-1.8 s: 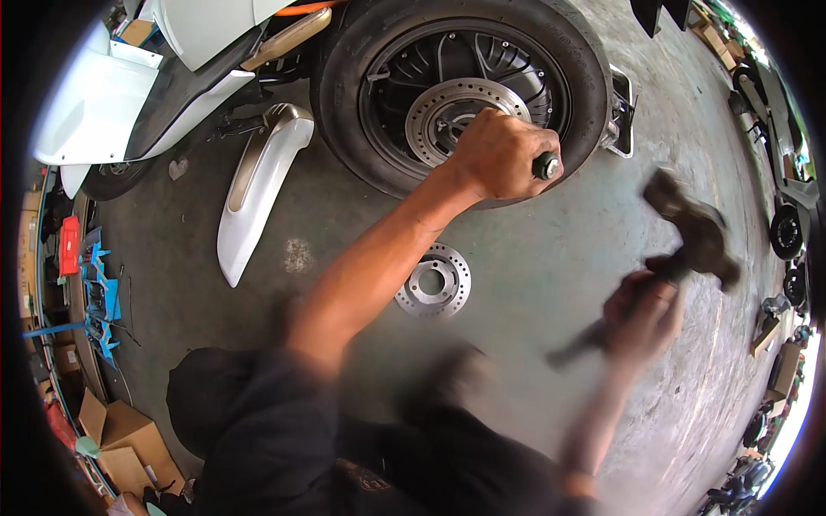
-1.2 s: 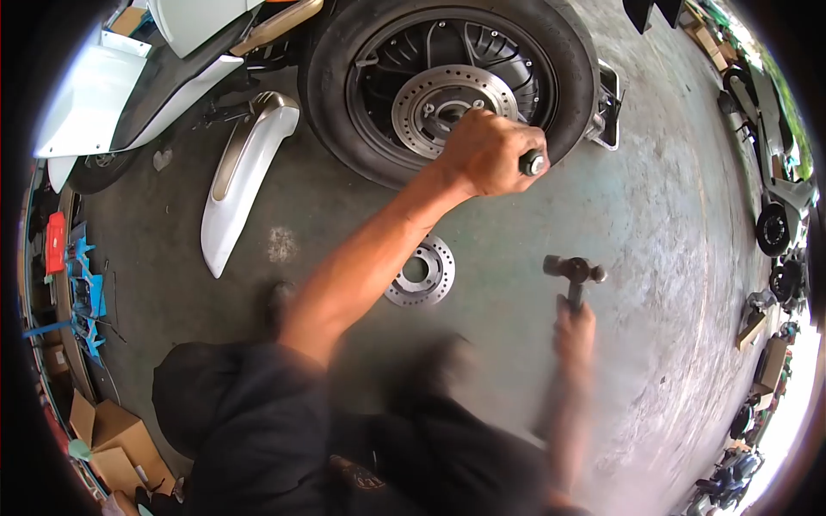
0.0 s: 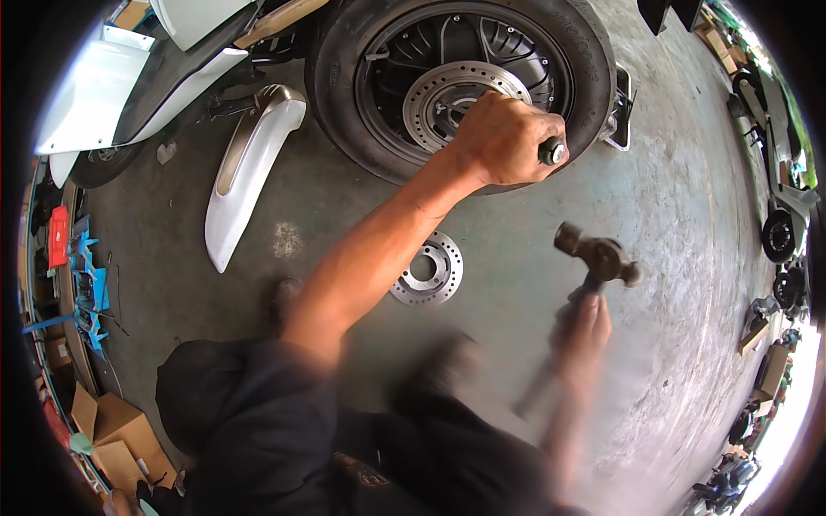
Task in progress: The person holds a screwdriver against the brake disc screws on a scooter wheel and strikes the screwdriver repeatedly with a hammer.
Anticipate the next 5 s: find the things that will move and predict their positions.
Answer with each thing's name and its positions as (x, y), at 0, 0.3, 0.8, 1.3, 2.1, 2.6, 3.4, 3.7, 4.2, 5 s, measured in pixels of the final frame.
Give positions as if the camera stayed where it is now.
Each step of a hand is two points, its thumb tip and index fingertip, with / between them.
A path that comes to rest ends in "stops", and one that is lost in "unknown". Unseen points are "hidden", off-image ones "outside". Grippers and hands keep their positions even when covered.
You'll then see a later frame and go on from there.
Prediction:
ball-peen hammer: (592, 281) (612, 228) (622, 223) (536, 341) (531, 343) (635, 274) (531, 254) (518, 329) (528, 346) (634, 260)
green-handled screwdriver: (550, 151) (544, 149) (554, 137) (557, 154) (549, 148) (544, 149) (535, 119) (547, 169) (544, 154) (544, 150)
left hand: (558, 144)/(546, 144) (555, 142)/(548, 140) (562, 134)/(553, 132) (564, 149)/(555, 149) (559, 141)/(548, 141) (557, 143)/(546, 142) (552, 111)/(541, 109) (550, 156)/(540, 158) (554, 145)/(540, 147) (555, 143)/(542, 144)
right hand: (589, 286)/(569, 302) (602, 233)/(584, 246) (696, 347)/(682, 322) (531, 346)/(536, 360) (526, 347)/(530, 363) (629, 281)/(598, 279) (528, 269)/(540, 282) (516, 333)/(520, 348) (525, 351)/(523, 373) (628, 269)/(602, 264)

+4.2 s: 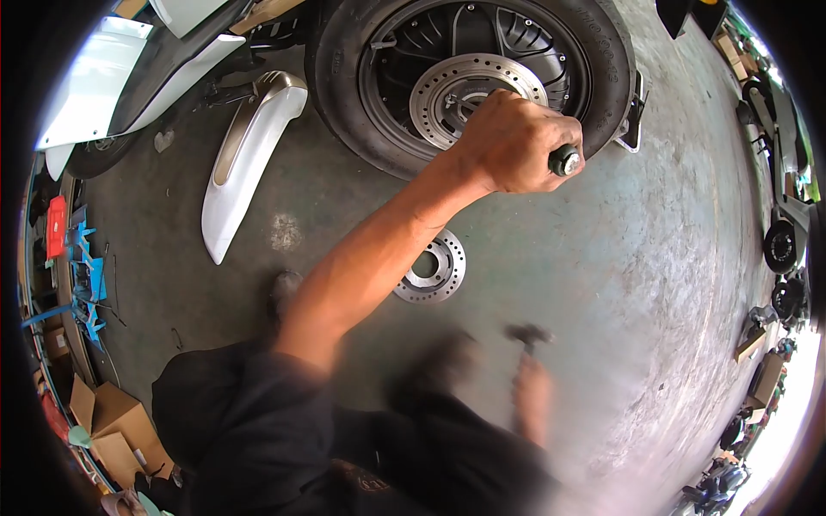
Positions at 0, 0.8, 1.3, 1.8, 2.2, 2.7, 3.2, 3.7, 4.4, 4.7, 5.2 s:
ball-peen hammer: (529, 348) (647, 280) (724, 407) (548, 335) (526, 364) (559, 329) (626, 245) (625, 244) (518, 376) (522, 377) (635, 313)
green-handled screwdriver: (561, 160) (561, 156) (568, 153) (574, 179) (567, 159) (567, 157) (564, 154) (567, 155) (564, 165) (564, 159) (563, 151)
left hand: (573, 151)/(558, 152) (574, 148)/(560, 149) (574, 145)/(563, 144) (581, 169)/(571, 170) (572, 152)/(564, 154) (572, 153)/(562, 154) (570, 150)/(567, 143) (569, 155)/(566, 155) (578, 160)/(564, 158) (578, 155)/(564, 152) (574, 148)/(564, 145)
right hand: (525, 353)/(523, 375) (641, 289)/(614, 280) unknown

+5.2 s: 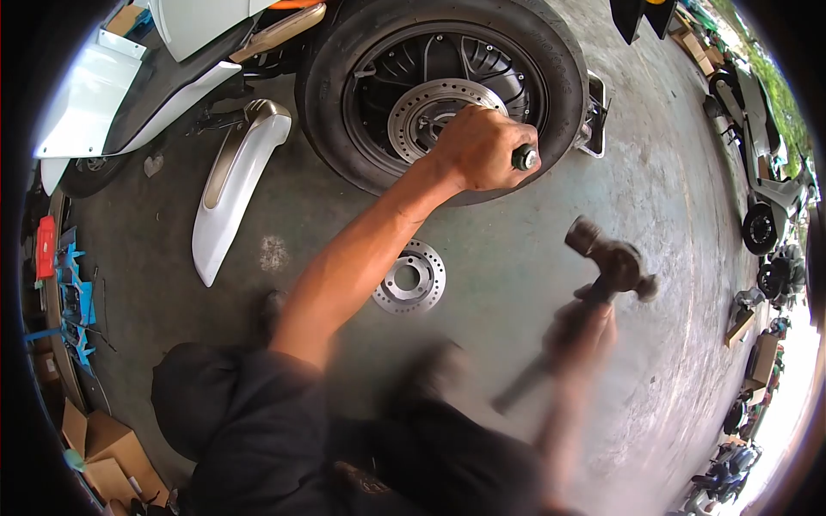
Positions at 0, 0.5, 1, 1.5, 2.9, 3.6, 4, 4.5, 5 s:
ball-peen hammer: (603, 290) (712, 349) (597, 288) (502, 357) (566, 278) (569, 265) (583, 243) (581, 251) (568, 295)
green-handled screwdriver: (521, 156) (523, 156) (522, 180) (521, 167) (520, 166) (522, 170) stops
left hand: (531, 152)/(521, 151) (531, 150)/(520, 151) (529, 173)/(524, 174) (531, 159)/(519, 160) (524, 158)/(516, 160) stops
right hand: (607, 298)/(574, 294) (757, 361)/(738, 307) (591, 289)/(579, 301) (499, 359)/(497, 376) (559, 276)/(552, 298) (563, 263)/(555, 282) (577, 239)/(564, 260) (577, 247)/(561, 268) (565, 293)/(553, 311)

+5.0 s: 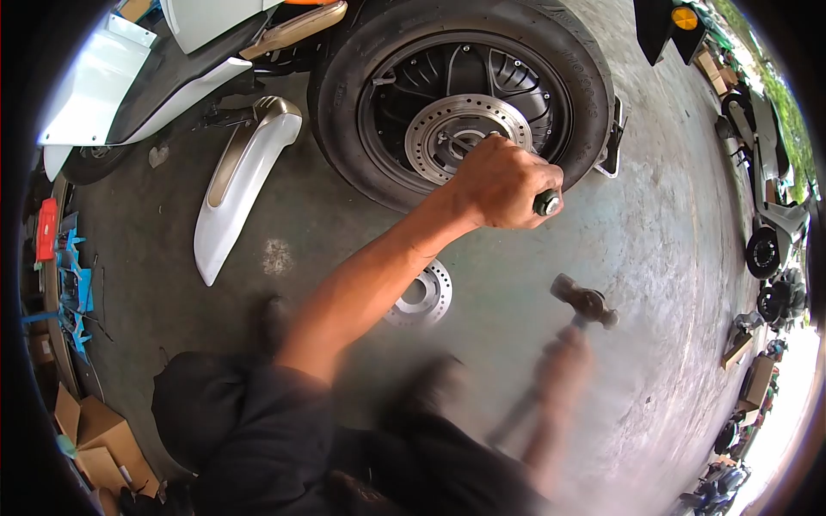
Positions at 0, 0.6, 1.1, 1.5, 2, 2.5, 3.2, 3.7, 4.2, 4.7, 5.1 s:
ball-peen hammer: (577, 324) (569, 328) (564, 316) (604, 261) (732, 356) (605, 265) (599, 268) (512, 383) (534, 374) (604, 301) (660, 284)
green-handled screwdriver: (545, 203) (558, 187) (556, 188) (552, 183) (548, 189) (548, 185) (552, 193) (554, 197) (547, 189) stops
left hand: (548, 191)/(540, 195) (566, 180)/(556, 179) (562, 180)/(550, 179) (561, 177)/(548, 179) (560, 180)/(548, 182) (557, 182)/(551, 179) (557, 191)/(550, 188) (564, 193)/(554, 192) (557, 185)/(546, 184) (555, 182)/(549, 181) (553, 181)/(550, 177)
right hand: (574, 323)/(560, 338) (566, 329)/(552, 343) (563, 327)/(550, 323) (609, 276)/(599, 263) (750, 376)/(723, 333) (609, 273)/(584, 288) (615, 287)/(608, 279) (507, 384)/(504, 398) (528, 380)/(531, 388) (603, 307)/(582, 302) (659, 290)/(636, 288)

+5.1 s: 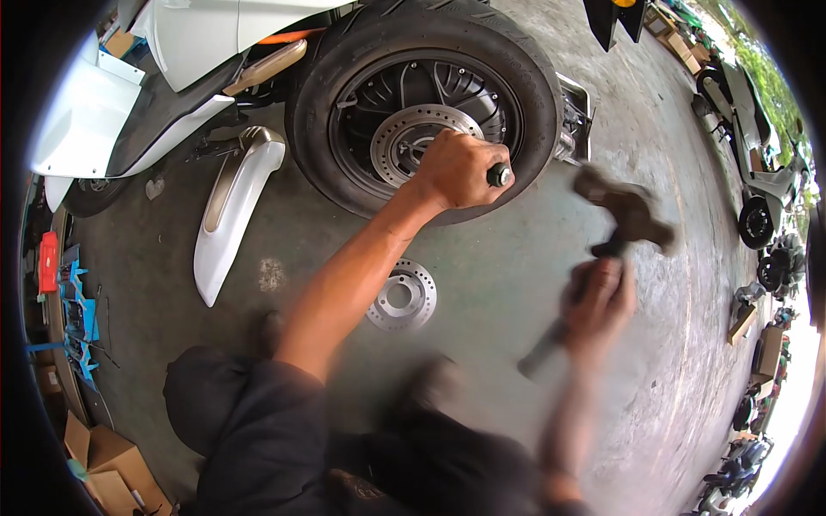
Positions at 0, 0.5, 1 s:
ball-peen hammer: (616, 248) (562, 274) (486, 382)
green-handled screwdriver: (498, 174) (504, 197) (500, 180)
left hand: (502, 171)/(498, 168) (509, 204)/(501, 202) (507, 173)/(498, 172)
right hand: (614, 253)/(593, 256) (537, 285)/(543, 280) (478, 388)/(487, 400)

